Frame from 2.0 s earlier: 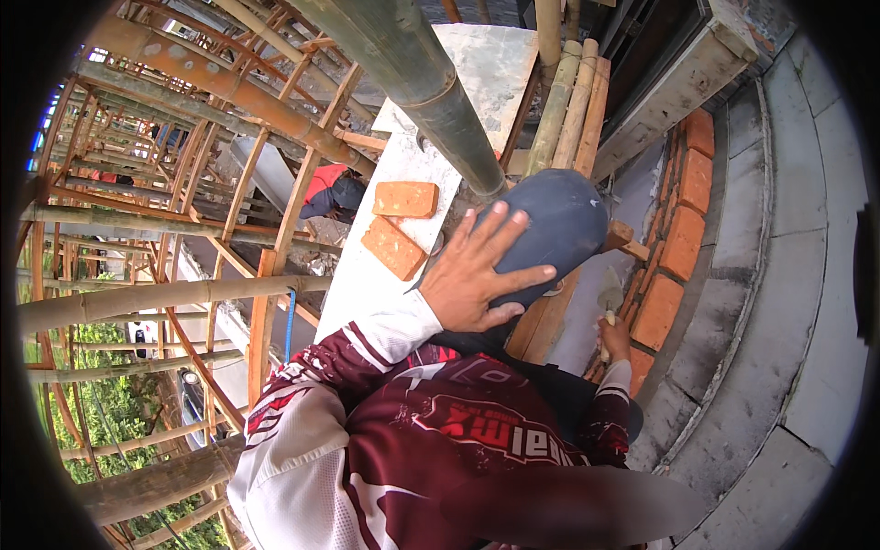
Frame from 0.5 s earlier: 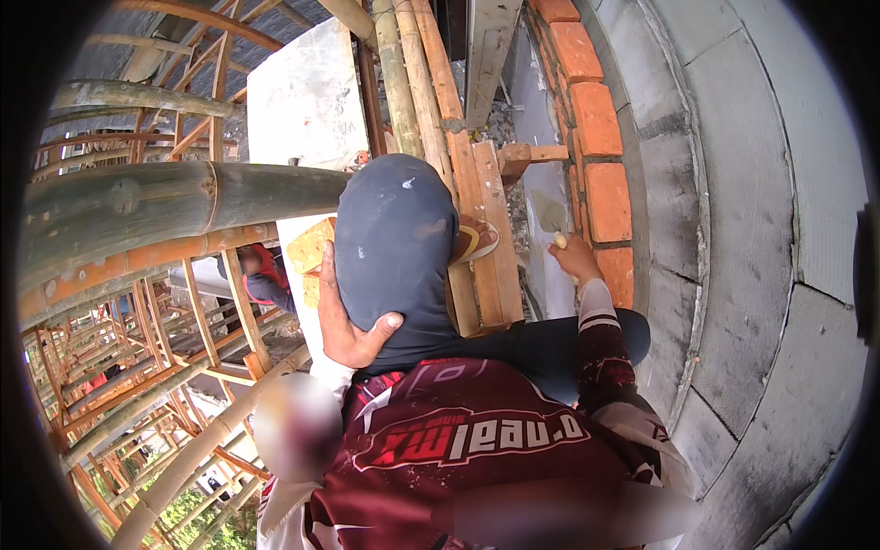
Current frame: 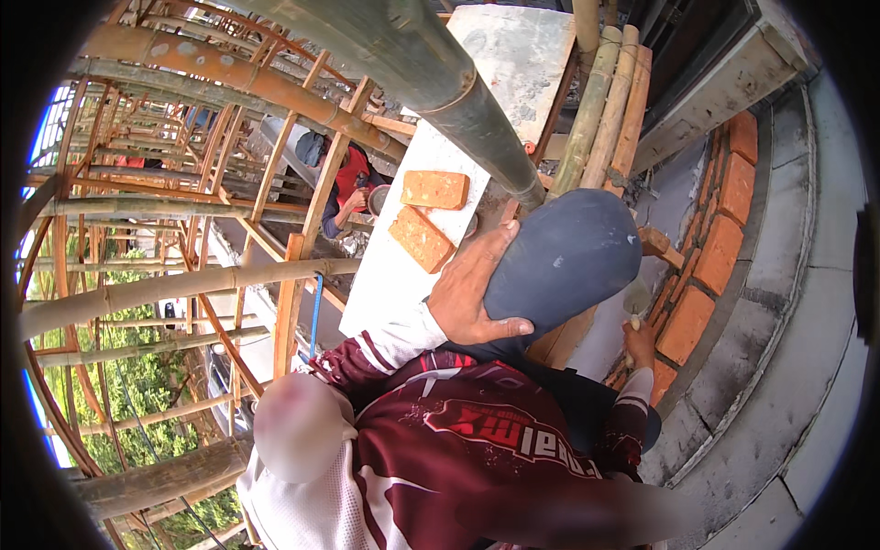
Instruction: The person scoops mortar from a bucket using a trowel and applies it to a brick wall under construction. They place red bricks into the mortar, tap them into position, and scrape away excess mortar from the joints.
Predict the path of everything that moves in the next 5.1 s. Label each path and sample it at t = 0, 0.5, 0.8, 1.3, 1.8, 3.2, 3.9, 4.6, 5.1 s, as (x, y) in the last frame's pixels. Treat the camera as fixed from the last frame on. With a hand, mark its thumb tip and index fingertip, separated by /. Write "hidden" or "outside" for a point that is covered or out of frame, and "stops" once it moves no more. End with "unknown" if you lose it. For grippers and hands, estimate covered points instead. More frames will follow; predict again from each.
steel trowel with wooden handle: (635, 308) (639, 304) (636, 313) (662, 302) outside outside (755, 243) (689, 361) (691, 347)
orange mortar bucket: (380, 199) (380, 199) (380, 199) (380, 199) (357, 206) (388, 216) (485, 256) (595, 244) (617, 135)
left hand: (526, 330)/(509, 226) (510, 336)/(490, 235) (443, 238)/(448, 227) (384, 243)/(386, 247) (343, 220)/(336, 235) (288, 170)/(289, 198) (440, 235)/(431, 245) (619, 149)/(578, 163) (634, 93)/(618, 105)
right hand: (624, 323)/(627, 328) (627, 312)/(630, 318) (629, 315)/(633, 315) (653, 339)/(655, 338) (612, 40)/(614, 29) (407, 31)/(450, 17) (723, 260)/(723, 259) (661, 381)/(668, 383) (662, 370)/(674, 372)

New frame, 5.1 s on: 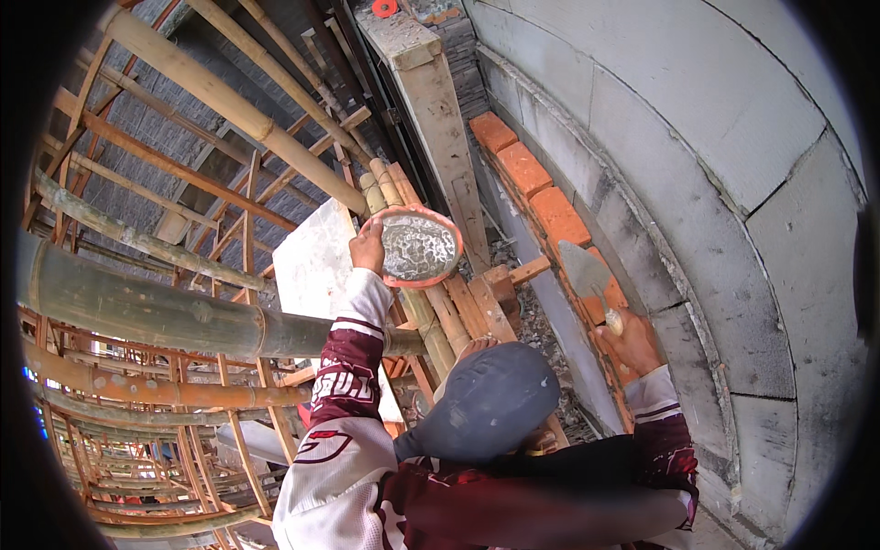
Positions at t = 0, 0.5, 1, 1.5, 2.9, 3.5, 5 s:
steel trowel with wooden handle: (598, 293) (565, 278) (453, 240) (427, 262) (387, 254) (401, 226) (433, 253)
orange mortar bucket: (414, 247) (407, 264) (405, 264) (401, 261) (402, 266) (401, 259) (409, 260)
left hand: (377, 218)/(381, 234) (353, 257)/(352, 269) (374, 284)/(387, 295) (383, 295)/(392, 295) (387, 298)/(396, 302) stops
right hand: (599, 332)/(612, 319) (572, 311)/(585, 297) (479, 257)/(482, 237) (440, 263)/(447, 259) (406, 253)/(412, 249) (424, 224)/(426, 224) (444, 235)/(446, 259)

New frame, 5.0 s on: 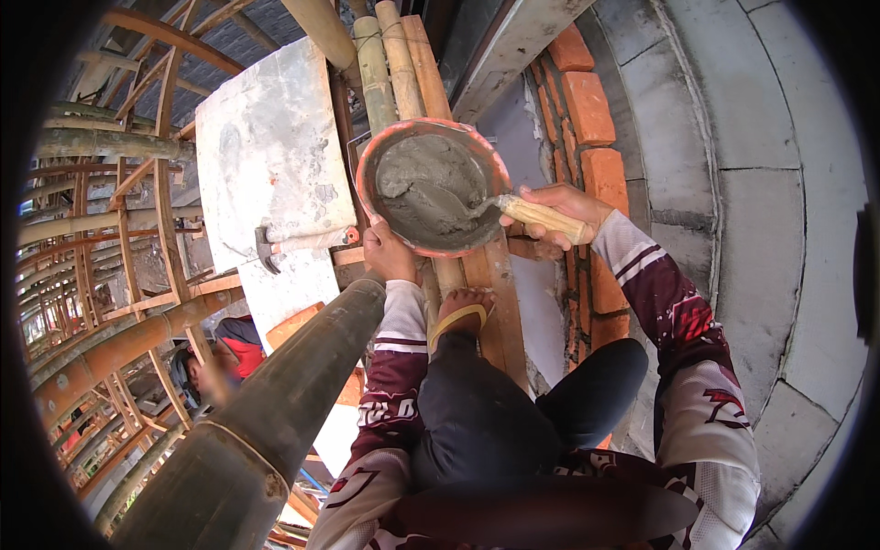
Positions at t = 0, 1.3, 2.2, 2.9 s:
steel trowel with wooden handle: (490, 205) (489, 169) (487, 177) (458, 227)
left hand: (374, 217)/(391, 234) (374, 220)/(386, 236) (387, 238)/(399, 241) (415, 294)/(422, 290)
right hand: (519, 189)/(507, 222) (535, 205)/(530, 183) (522, 214)/(521, 195) (481, 246)/(482, 243)

